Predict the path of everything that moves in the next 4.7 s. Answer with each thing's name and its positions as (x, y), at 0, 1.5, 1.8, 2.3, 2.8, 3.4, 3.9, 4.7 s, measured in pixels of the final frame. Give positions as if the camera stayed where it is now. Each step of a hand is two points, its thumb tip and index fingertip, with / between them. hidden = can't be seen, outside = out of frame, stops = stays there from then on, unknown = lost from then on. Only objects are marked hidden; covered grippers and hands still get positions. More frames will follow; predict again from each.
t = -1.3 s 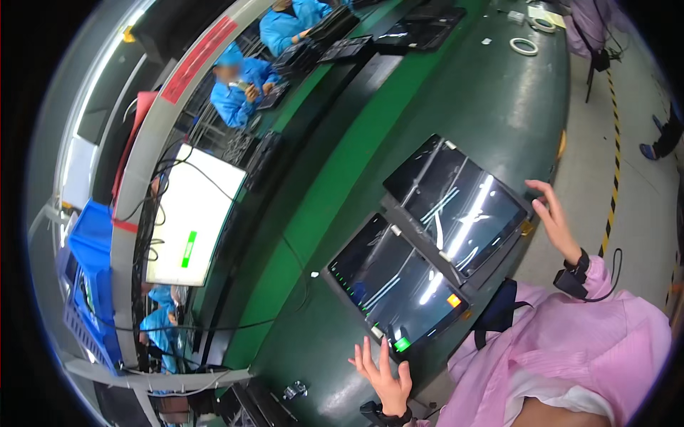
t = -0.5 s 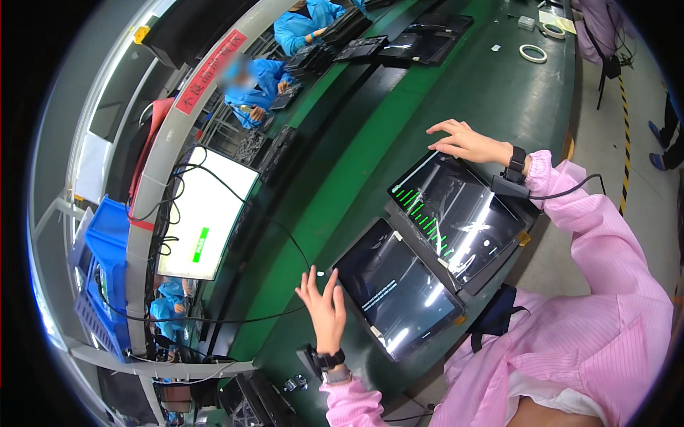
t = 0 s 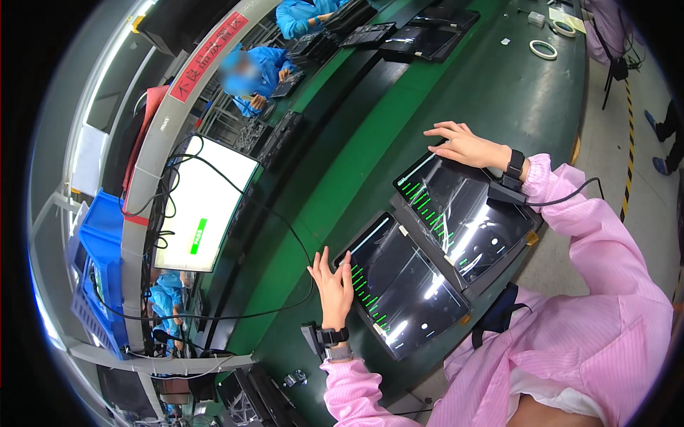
left hand: (348, 266)/(351, 256) (384, 310)/(395, 301) (412, 338)/(421, 321) (440, 332)/(443, 311) (374, 318)/(379, 299) (383, 306)/(388, 287) (408, 290)/(413, 274) (480, 255)/(480, 224)
right hand: (438, 155)/(434, 153) (515, 217)/(503, 186) (519, 226)/(505, 187) (519, 206)/(511, 198) (474, 207)/(468, 203) (480, 204)/(473, 201) (507, 194)/(500, 191) (527, 239)/(523, 249)

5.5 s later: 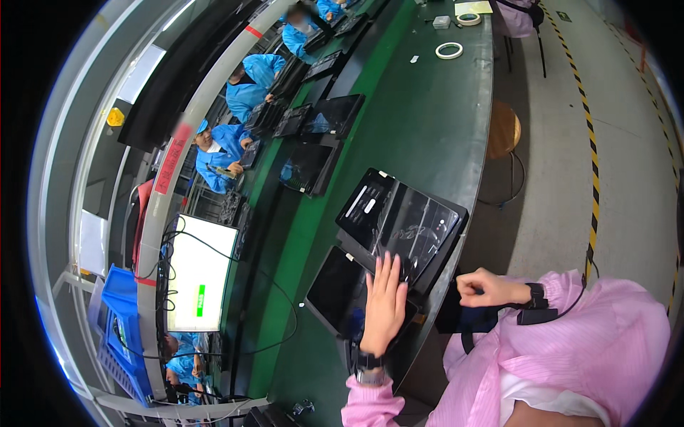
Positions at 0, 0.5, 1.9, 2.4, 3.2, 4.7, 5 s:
black tablet with protective film: (331, 116) (331, 116) (331, 116) (331, 116) (343, 168) (396, 201) (396, 201)
black tablet with protective film: (305, 168) (305, 168) (305, 168) (305, 168) (310, 230) (359, 278) (364, 280)
black foam tray: (320, 141) (320, 141) (311, 175) (310, 186) (332, 211) (375, 240) (375, 240)
small yellow test dongle: (434, 325) (443, 329) (322, 187) (354, 118) (390, 138) (444, 268) (427, 278)
left hand: (406, 285)/(397, 258) (406, 301)/(394, 278) (287, 324)/(274, 307) (292, 261)/(283, 257) (305, 300)/(309, 302) (287, 347)/(286, 335) (298, 253)/(308, 255)
right hand: (462, 305)/(474, 294) (443, 335)/(449, 337) (326, 194)/(329, 199) (352, 122)/(356, 123) (389, 143)/(393, 150) (451, 271)/(453, 282) (431, 284)/(432, 297)

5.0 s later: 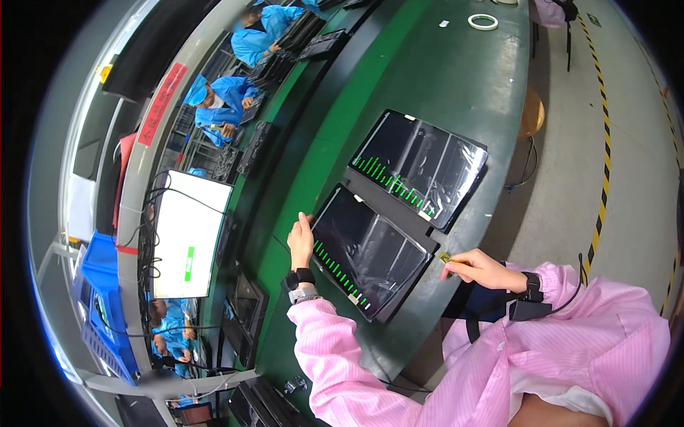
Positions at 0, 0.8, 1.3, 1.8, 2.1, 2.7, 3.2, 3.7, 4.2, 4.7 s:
small yellow test dongle: hidden hidden hidden hidden hidden (445, 250) (445, 249) (508, 167) (508, 179) (490, 187)
small yellow test dongle: (447, 258) (429, 270) stops
left hand: (298, 216)/(308, 218) (298, 218)/(312, 219) (297, 217)/(313, 218) (297, 217)/(311, 216) (354, 256)/(349, 240) (426, 274)/(415, 257) (418, 270)/(415, 259) (394, 264)/(393, 255) (402, 275)/(401, 263) (408, 280)/(405, 267)
right hand: (448, 265)/(446, 279) (430, 274)/(432, 292) (432, 273)/(435, 291) (421, 271)/(426, 289) (437, 253)/(445, 250) (432, 254)/(444, 253) (441, 255)/(446, 254) (505, 172)/(493, 175) (504, 172)/(493, 169) (487, 175)/(492, 174)

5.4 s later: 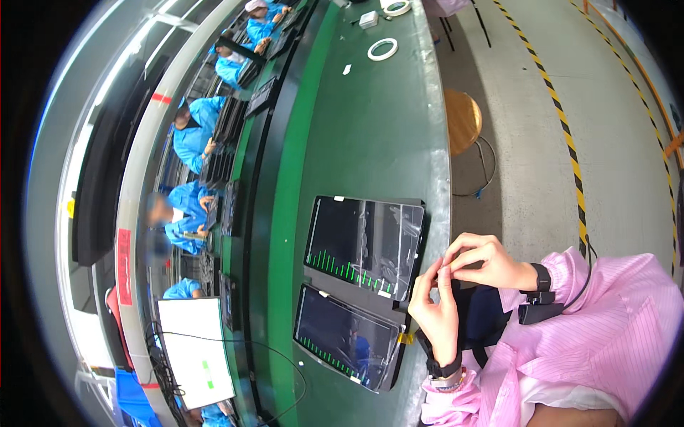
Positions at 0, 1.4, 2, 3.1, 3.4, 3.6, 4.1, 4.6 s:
small yellow test dongle: (445, 271) (432, 222) (439, 221) (432, 238) stops
left hand: (440, 269)/(436, 259) (462, 264)/(444, 246) (434, 228)/(406, 220) (426, 222)/(411, 217) (432, 259)/(400, 246) (398, 354)/(368, 343) (372, 393)/(360, 378) (334, 393)/(330, 377)
right hand: (452, 277)/(446, 271) (433, 220)/(438, 223) (425, 207)/(425, 206) (431, 207)/(433, 203) (434, 196)/(435, 192) (421, 235)/(412, 232) (400, 247)/(390, 243) (383, 182)/(378, 178)

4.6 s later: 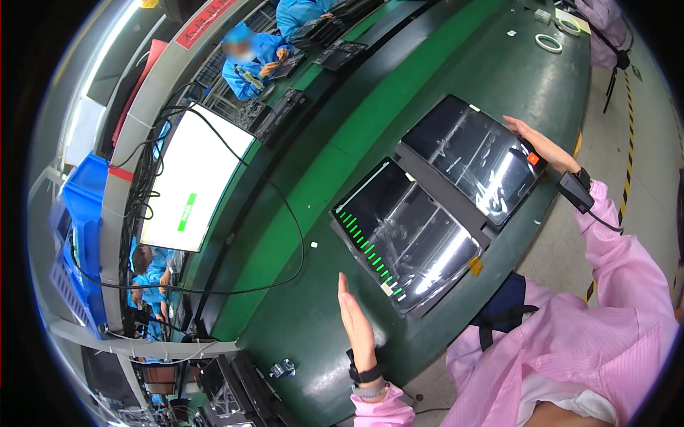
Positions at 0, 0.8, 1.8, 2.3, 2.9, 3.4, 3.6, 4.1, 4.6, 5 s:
left hand: (344, 293)/(343, 274) (344, 291)/(308, 275) (453, 219)/(446, 205) (458, 232)/(451, 212) (355, 282)/(340, 261) (328, 284)/(325, 268) (320, 269)/(320, 253) (312, 254)/(311, 239) (334, 206)/(338, 194) (325, 214)/(333, 208)
right hand: (519, 123)/(506, 120) (518, 134)/(503, 132) (496, 313)/(471, 272) (563, 165)/(549, 159) (511, 146)/(497, 132) (466, 111)/(453, 106) (457, 100)/(444, 99) (453, 98)/(442, 105) (450, 108)/(442, 116) (454, 117)/(447, 126)

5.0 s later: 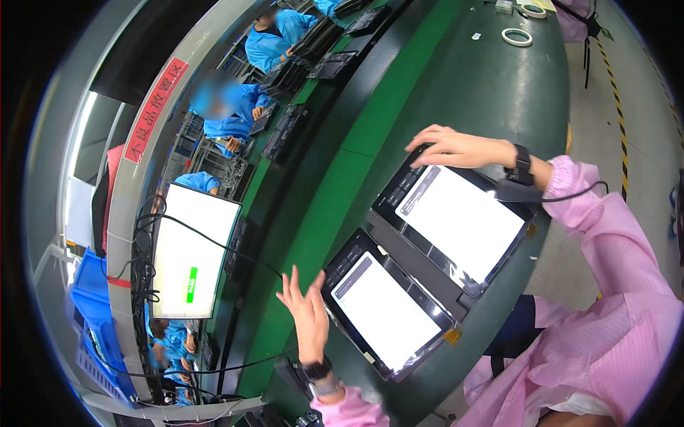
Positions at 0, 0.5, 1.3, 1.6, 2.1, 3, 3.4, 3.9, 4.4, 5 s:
small yellow test dongle: (530, 230) (530, 230) (530, 230) (530, 230) (530, 230) (530, 230) (530, 230) (530, 230) (530, 230) (562, 286)
left hand: (314, 288)/(323, 277) (401, 364)/(406, 343) (422, 348)/(422, 320) (417, 349)/(413, 317) (378, 366)/(374, 338) (363, 326)/(361, 305) (385, 312)/(385, 291) (384, 315)/(379, 290) (484, 278)/(481, 245) (492, 264)/(485, 229)
right hand: (427, 163)/(423, 171) (512, 183)/(496, 163) (511, 212)/(501, 175) (489, 213)/(479, 182) (512, 195)/(505, 190) (473, 207)/(456, 208) (498, 189)/(461, 173) (503, 188)/(472, 179) (537, 213)/(540, 212) (555, 292)/(566, 290)

